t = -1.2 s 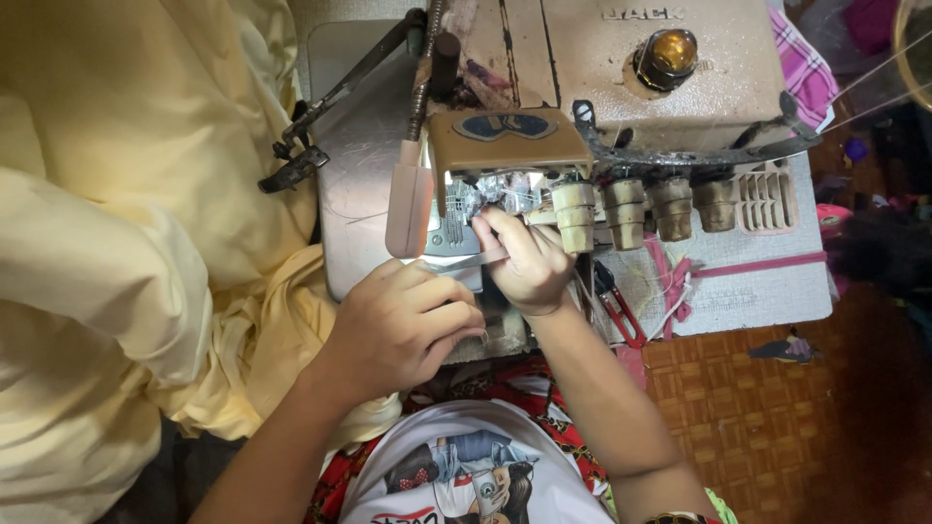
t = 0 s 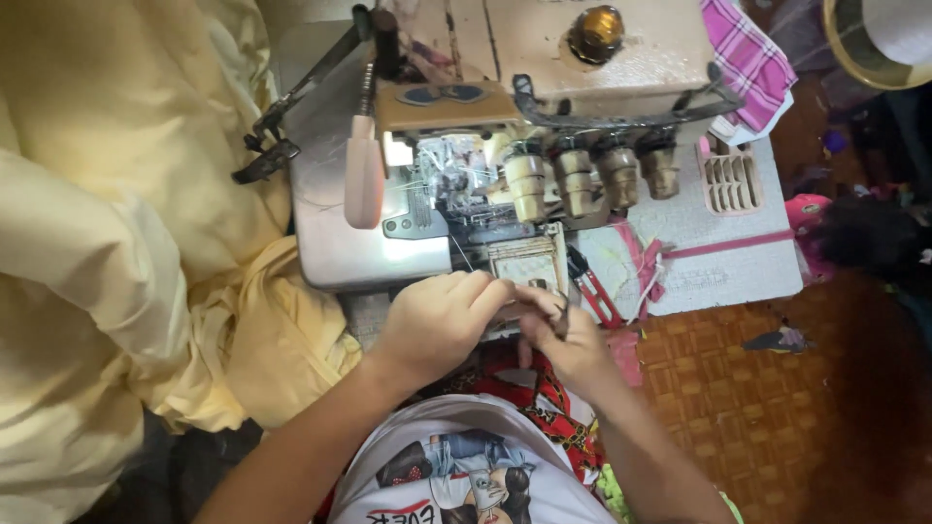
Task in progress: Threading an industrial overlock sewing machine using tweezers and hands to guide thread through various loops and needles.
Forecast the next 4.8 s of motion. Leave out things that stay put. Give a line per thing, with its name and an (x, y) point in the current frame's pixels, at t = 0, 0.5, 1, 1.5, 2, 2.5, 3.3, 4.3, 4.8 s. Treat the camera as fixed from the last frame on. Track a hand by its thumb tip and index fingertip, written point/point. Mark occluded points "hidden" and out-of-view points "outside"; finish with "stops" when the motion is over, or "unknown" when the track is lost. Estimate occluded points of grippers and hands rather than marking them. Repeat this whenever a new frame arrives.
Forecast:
curved metal tweezers: (562, 320) (603, 308) (614, 313) (587, 307) hidden hidden (607, 316) (546, 311) (538, 307)
thin white sewing thread: (462, 253) (468, 240) (467, 248) (470, 245) (476, 283) (474, 288) (470, 273) (493, 287) (497, 285)
left hand: (508, 297)/(495, 297) (522, 297)/(526, 301) (508, 293)/(511, 300) (555, 326)/(560, 330) (536, 348)/(539, 354) (533, 354)/(534, 360) (531, 337)/(526, 300) (507, 293)/(510, 297) (498, 301)/(499, 290)
right hand: (523, 316)/(503, 293) (537, 322)/(538, 318) (549, 314)/(550, 315) (533, 312)/(537, 318) unknown

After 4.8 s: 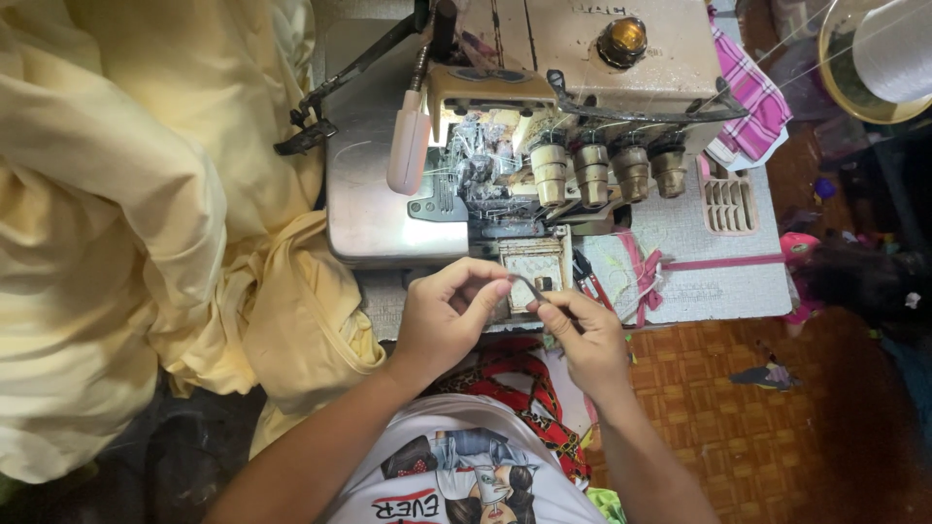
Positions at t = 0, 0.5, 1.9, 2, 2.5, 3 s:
curved metal tweezers: (540, 297) (510, 227) (499, 215) (499, 214) (502, 206) (483, 204)
thin white sewing thread: (504, 271) (471, 208) hidden hidden hidden hidden
left hand: (506, 282)/(507, 273) (437, 207)/(430, 201) (432, 204)/(425, 211) (432, 203)/(423, 211) (431, 203)/(425, 210) (436, 182)/(430, 180)
right hand: (542, 301)/(531, 302) (522, 240)/(514, 240) (515, 228)/(501, 231) (513, 226)/(500, 228) (514, 221)/(502, 219) (492, 220)/(485, 215)

